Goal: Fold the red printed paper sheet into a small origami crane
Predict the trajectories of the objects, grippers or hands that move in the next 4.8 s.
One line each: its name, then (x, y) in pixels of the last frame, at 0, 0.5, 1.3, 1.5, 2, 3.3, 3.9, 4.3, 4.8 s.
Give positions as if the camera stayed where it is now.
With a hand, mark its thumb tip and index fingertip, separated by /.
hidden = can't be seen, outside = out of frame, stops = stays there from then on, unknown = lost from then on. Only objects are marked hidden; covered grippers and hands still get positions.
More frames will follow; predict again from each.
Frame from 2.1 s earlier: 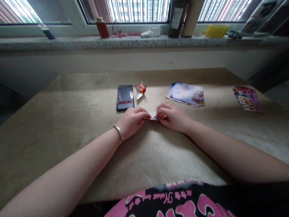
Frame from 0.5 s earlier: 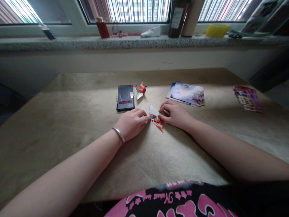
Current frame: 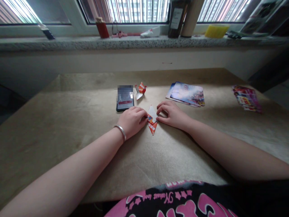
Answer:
left hand: (148, 119)/(146, 118) (147, 118)/(148, 113) (147, 118)/(150, 111) (147, 118)/(149, 115) (147, 118)/(150, 118) (147, 120)/(151, 119) (143, 122)/(147, 121) (144, 122)/(148, 121) (149, 128)/(155, 122)
right hand: (157, 119)/(158, 115) (156, 119)/(154, 109) (156, 119)/(158, 117) (156, 117)/(157, 118) (157, 117)/(155, 119) (160, 118)/(158, 120) (164, 118)/(160, 121) (163, 118)/(160, 120) (159, 121)/(156, 114)

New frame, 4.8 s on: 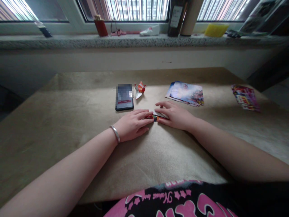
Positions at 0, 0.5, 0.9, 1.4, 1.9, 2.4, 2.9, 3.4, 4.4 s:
left hand: (148, 128)/(155, 121) (149, 127)/(155, 120) (148, 122)/(151, 120) (147, 122)/(151, 118) (147, 122)/(152, 118) (151, 125)/(157, 120) (155, 122)/(152, 122) (157, 120)/(153, 119) (155, 119)/(151, 120)
right hand: (158, 120)/(156, 114) (159, 118)/(156, 117) (163, 116)/(162, 118) (170, 116)/(169, 119) (171, 110)/(175, 113) (161, 120)/(160, 119) stops

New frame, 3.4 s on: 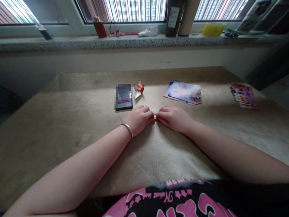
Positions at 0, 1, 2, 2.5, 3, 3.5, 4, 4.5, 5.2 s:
left hand: (155, 118)/(151, 118) (153, 118)/(149, 119) (150, 122)/(153, 120) (151, 122)/(155, 119) (151, 121)/(155, 119) (151, 121)/(156, 119) (150, 122)/(155, 119) (151, 122)/(153, 120) (149, 122)/(149, 123)
right hand: (158, 118)/(158, 120) (157, 119)/(157, 119) (157, 117)/(159, 118) (158, 117)/(160, 118) (158, 117)/(159, 117) (158, 117)/(159, 118) (160, 118)/(158, 119) (160, 118)/(157, 120) (165, 118)/(162, 121)

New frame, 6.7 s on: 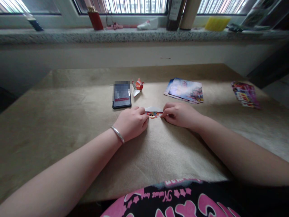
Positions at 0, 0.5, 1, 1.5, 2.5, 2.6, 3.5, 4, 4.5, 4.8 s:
left hand: (148, 119)/(146, 120) (145, 118)/(146, 119) (150, 121)/(155, 117) (150, 119)/(154, 115) (153, 126)/(152, 114) (151, 124)/(152, 114) (151, 119)/(152, 117) (151, 119)/(146, 120) (151, 119)/(148, 118) (150, 120)/(146, 121)
right hand: (166, 117)/(162, 119) (166, 117)/(163, 119) (165, 116)/(160, 117) (164, 116)/(160, 117) (161, 117)/(155, 118) (161, 118)/(155, 118) (158, 120)/(155, 118) (157, 120)/(155, 118) (156, 121)/(155, 120) (156, 120)/(155, 121)

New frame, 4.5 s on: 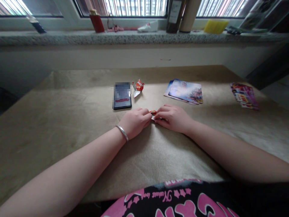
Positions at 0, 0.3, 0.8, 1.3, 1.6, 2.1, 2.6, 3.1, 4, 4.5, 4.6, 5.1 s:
left hand: (151, 120)/(149, 119) (150, 121)/(147, 122) (149, 121)/(148, 120) (148, 123)/(153, 119) (148, 122)/(152, 120) (149, 122)/(151, 120) (149, 123)/(152, 120) (150, 122)/(152, 121) (145, 120)/(148, 122) (143, 121)/(145, 123) (144, 121)/(146, 122) (148, 120)/(148, 119)
right hand: (156, 121)/(155, 121) (156, 121)/(156, 121) (156, 118)/(155, 119) (156, 118)/(157, 118) (156, 119)/(158, 119) (156, 118)/(160, 119) (157, 118)/(159, 118) (159, 118)/(157, 120) (164, 119)/(161, 122) (166, 119)/(162, 122) (166, 119)/(162, 121) (158, 119)/(156, 114)

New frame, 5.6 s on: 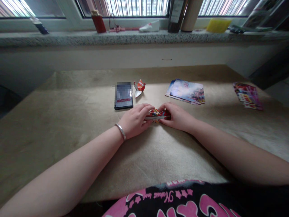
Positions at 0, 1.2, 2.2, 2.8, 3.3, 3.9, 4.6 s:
left hand: (150, 120)/(154, 110) (149, 116)/(151, 116) (152, 122)/(155, 122) (152, 122)/(157, 123) (149, 119)/(156, 119) (150, 121)/(153, 122) (155, 121)/(152, 119)
right hand: (161, 120)/(160, 114) (161, 117)/(159, 115) (159, 121)/(157, 121) (161, 123)/(158, 124) (159, 122)/(157, 121) (163, 120)/(161, 122) (157, 122)/(157, 120)

